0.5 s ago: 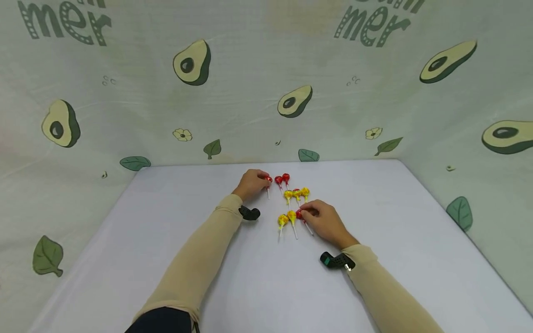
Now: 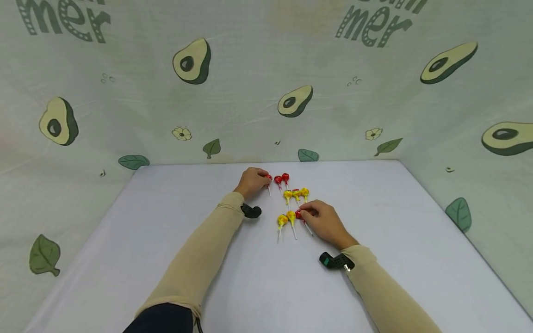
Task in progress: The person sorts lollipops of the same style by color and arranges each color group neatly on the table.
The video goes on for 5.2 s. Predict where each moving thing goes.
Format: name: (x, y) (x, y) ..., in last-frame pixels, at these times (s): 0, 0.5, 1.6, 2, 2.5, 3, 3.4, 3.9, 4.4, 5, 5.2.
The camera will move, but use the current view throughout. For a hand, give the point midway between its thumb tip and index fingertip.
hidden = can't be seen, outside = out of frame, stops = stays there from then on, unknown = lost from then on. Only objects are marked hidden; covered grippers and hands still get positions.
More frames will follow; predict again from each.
left hand: (271, 179) (272, 179) (272, 179) (271, 179) (266, 181) (268, 192) (277, 205) (283, 215) (285, 219) stops

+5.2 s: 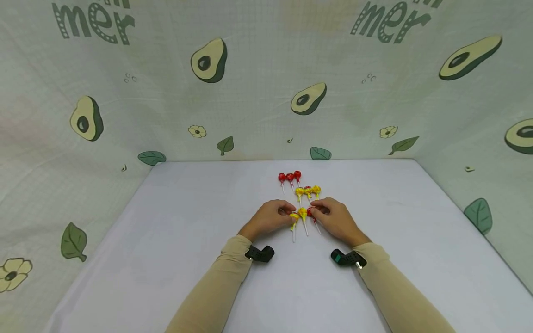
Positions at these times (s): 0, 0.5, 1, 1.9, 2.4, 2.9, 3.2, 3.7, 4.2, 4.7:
red lollipop: (311, 214) (312, 213) (313, 212) (315, 209) (316, 209) (315, 209) (316, 204) (316, 192) (312, 181) (311, 174)
right hand: (314, 210) (313, 213) (314, 212) (316, 207) (316, 206) (317, 206) (318, 202) (318, 189) (314, 177) (312, 171)

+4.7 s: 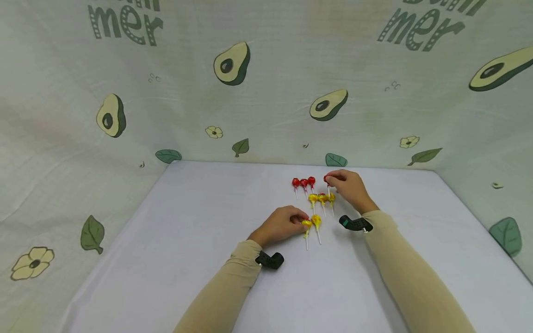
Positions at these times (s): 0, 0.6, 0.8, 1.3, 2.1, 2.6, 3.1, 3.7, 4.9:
right hand: (329, 178) (328, 173) (326, 171) (327, 173) (323, 178) (321, 179) (325, 178) (335, 175) (324, 207)

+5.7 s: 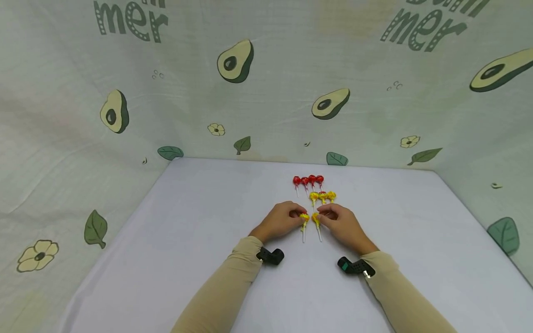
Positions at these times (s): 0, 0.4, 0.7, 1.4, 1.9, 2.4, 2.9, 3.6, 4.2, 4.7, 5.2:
yellow lollipop: (304, 218) (304, 218) (304, 217) (304, 208) (303, 202) (308, 200) stops
left hand: (308, 219) (308, 218) (307, 217) (307, 207) (305, 202) (309, 200) stops

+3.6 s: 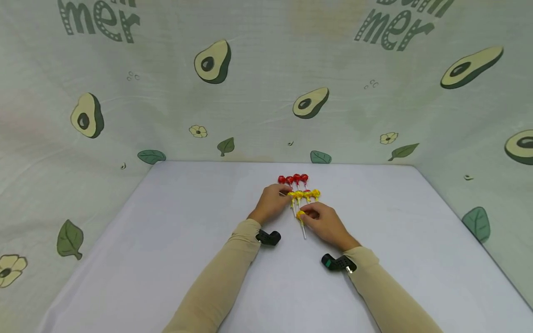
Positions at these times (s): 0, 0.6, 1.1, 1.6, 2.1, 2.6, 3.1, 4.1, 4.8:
left hand: (295, 195) (295, 196) (294, 196) (293, 196) (285, 201) (282, 207) (277, 209) stops

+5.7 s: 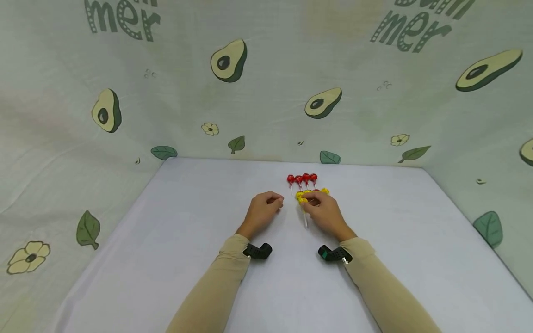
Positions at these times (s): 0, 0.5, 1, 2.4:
yellow lollipop: (303, 202) (293, 197) stops
right hand: (304, 202) (294, 197) stops

